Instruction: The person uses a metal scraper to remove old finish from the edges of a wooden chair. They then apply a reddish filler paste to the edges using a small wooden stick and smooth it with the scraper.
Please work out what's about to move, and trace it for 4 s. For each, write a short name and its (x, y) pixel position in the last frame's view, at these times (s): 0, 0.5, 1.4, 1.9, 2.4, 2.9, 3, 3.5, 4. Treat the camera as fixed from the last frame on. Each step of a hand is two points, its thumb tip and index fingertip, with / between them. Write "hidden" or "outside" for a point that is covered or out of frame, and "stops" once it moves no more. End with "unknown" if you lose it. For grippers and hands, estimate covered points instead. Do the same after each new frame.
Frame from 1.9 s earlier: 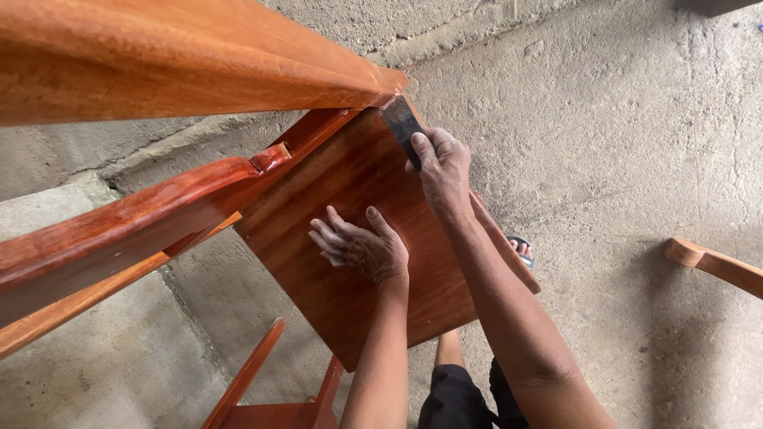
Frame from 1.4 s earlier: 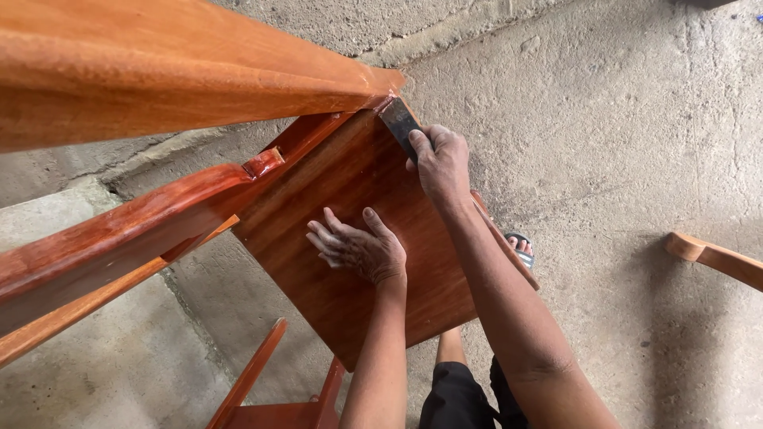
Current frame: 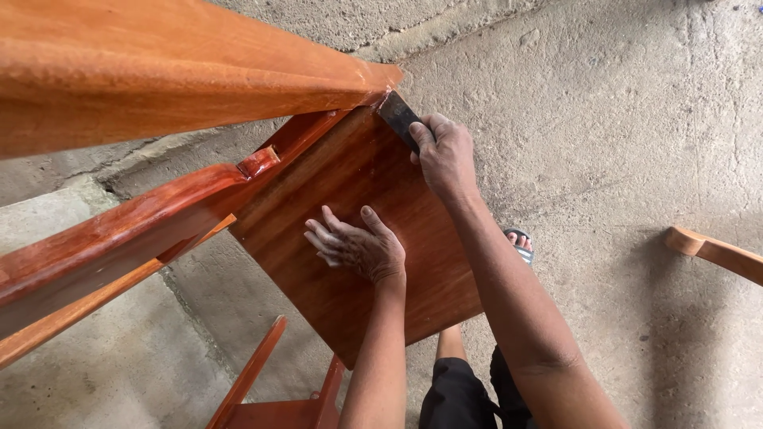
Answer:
flat metal scraper: (401, 120) (400, 120) (395, 121) (401, 123) (421, 108) (415, 105) (414, 103) (409, 103) (430, 111)
right hand: (415, 124)/(412, 131) (415, 126)/(413, 133) (410, 127)/(406, 136) (416, 128)/(408, 134) (431, 97)/(433, 104) (420, 96)/(428, 101) (422, 95)/(429, 100) (423, 91)/(432, 101) (441, 113)/(440, 119)

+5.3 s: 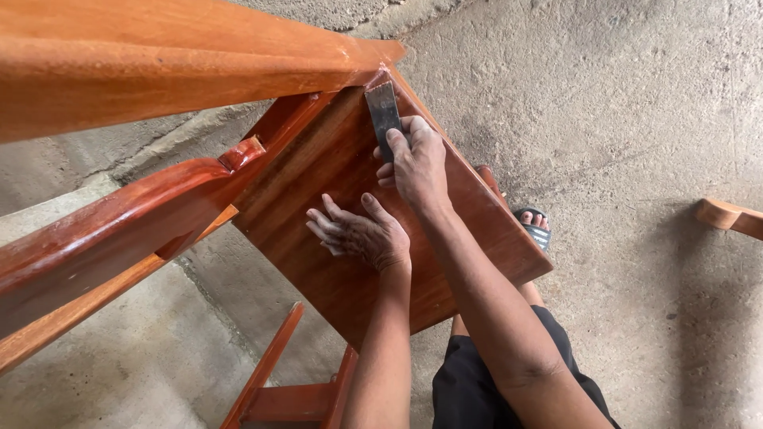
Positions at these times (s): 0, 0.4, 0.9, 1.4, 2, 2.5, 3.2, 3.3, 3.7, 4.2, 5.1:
flat metal scraper: (385, 119) (377, 119) (388, 131) (380, 119) (398, 100) (397, 102) (386, 109) (384, 110) (387, 111) (387, 116) (422, 109)
right hand: (393, 129)/(388, 132) (381, 127)/(375, 127) (392, 140)/(383, 138) (388, 130)/(379, 127) (412, 109)/(401, 107) (412, 113)/(402, 111) (398, 117)/(389, 118) (397, 116)/(388, 117) (403, 119)/(394, 119) (401, 125)/(389, 123) (438, 115)/(427, 111)

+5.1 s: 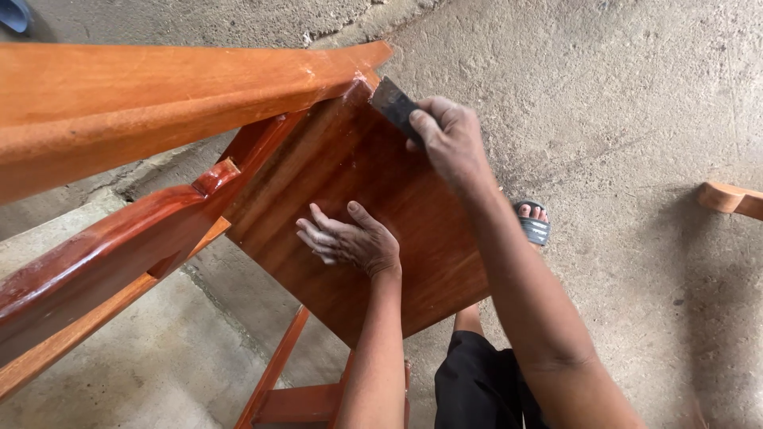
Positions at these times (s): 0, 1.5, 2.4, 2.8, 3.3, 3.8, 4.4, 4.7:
reddish-brown wooden chair: (341, 203) (358, 207) (366, 221) (369, 224) stops
flat metal scraper: (398, 108) (410, 68) (386, 90) (387, 94) (390, 101) (401, 107) stops
left hand: (353, 202)/(312, 205) (328, 211)/(317, 225) (339, 208)/(328, 237) (341, 209)/(329, 237) (342, 212)/(338, 238) stops
right hand: (414, 113)/(404, 110) (422, 51)/(438, 53) (391, 87)/(404, 77) (394, 88)/(405, 81) (399, 98)/(409, 91) (407, 105)/(421, 95) (403, 105)/(423, 95) (406, 100)/(420, 96)

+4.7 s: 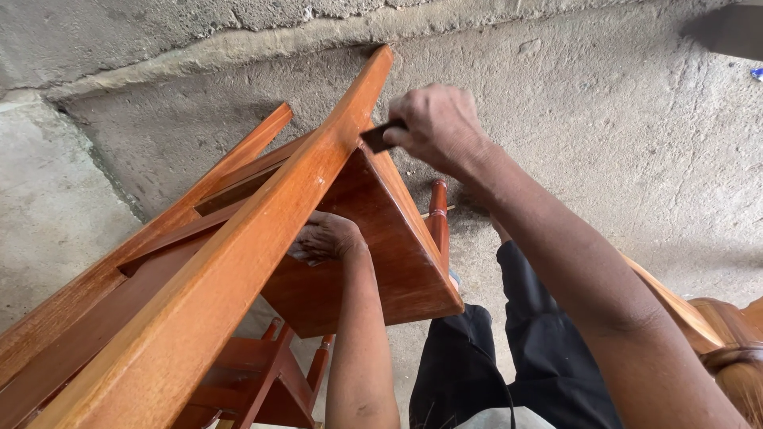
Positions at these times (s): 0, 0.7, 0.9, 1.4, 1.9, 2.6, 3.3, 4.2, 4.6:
flat metal scraper: (383, 137) (371, 123) (369, 124) (374, 124) (371, 128) (374, 129) (372, 143) (385, 160) (383, 160)
right hand: (387, 133)/(402, 133) (377, 121)/(393, 114) (376, 123)/(393, 117) (380, 125)/(393, 119) (378, 126)/(400, 122) (380, 127)/(400, 124) (379, 142)/(394, 140) (392, 161)/(401, 158) (392, 163)/(397, 162)

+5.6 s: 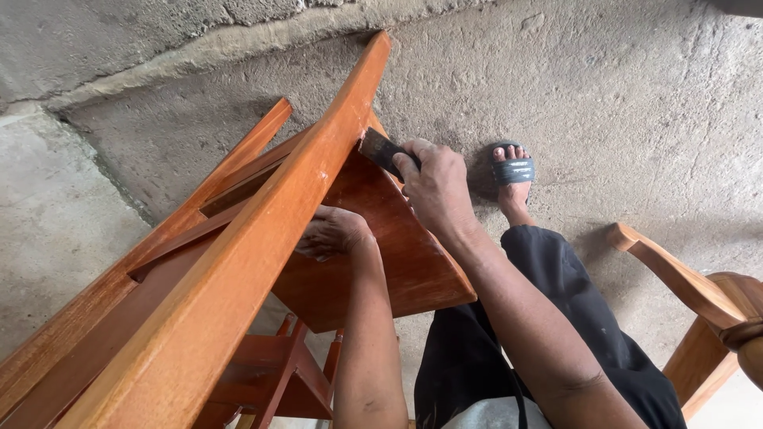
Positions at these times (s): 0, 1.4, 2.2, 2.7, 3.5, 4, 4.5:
reddish-brown wooden chair: (331, 222) (330, 222) (329, 216) (308, 211) (294, 216) stops
flat metal scraper: (385, 153) (394, 129) (460, 116) (434, 54) (435, 53) (446, 149) (278, 226)
left hand: (305, 205)/(295, 231) (304, 210)/(284, 245) (297, 220)/(279, 232) (290, 239)/(238, 251) (423, 179)/(298, 151) (315, 371)/(320, 362) (312, 310)/(266, 329)
right hand: (397, 156)/(396, 158) (395, 115)/(422, 125) (463, 111)/(458, 116) (441, 44)/(433, 55) (446, 49)/(434, 56) (455, 151)/(454, 145) (275, 225)/(281, 224)

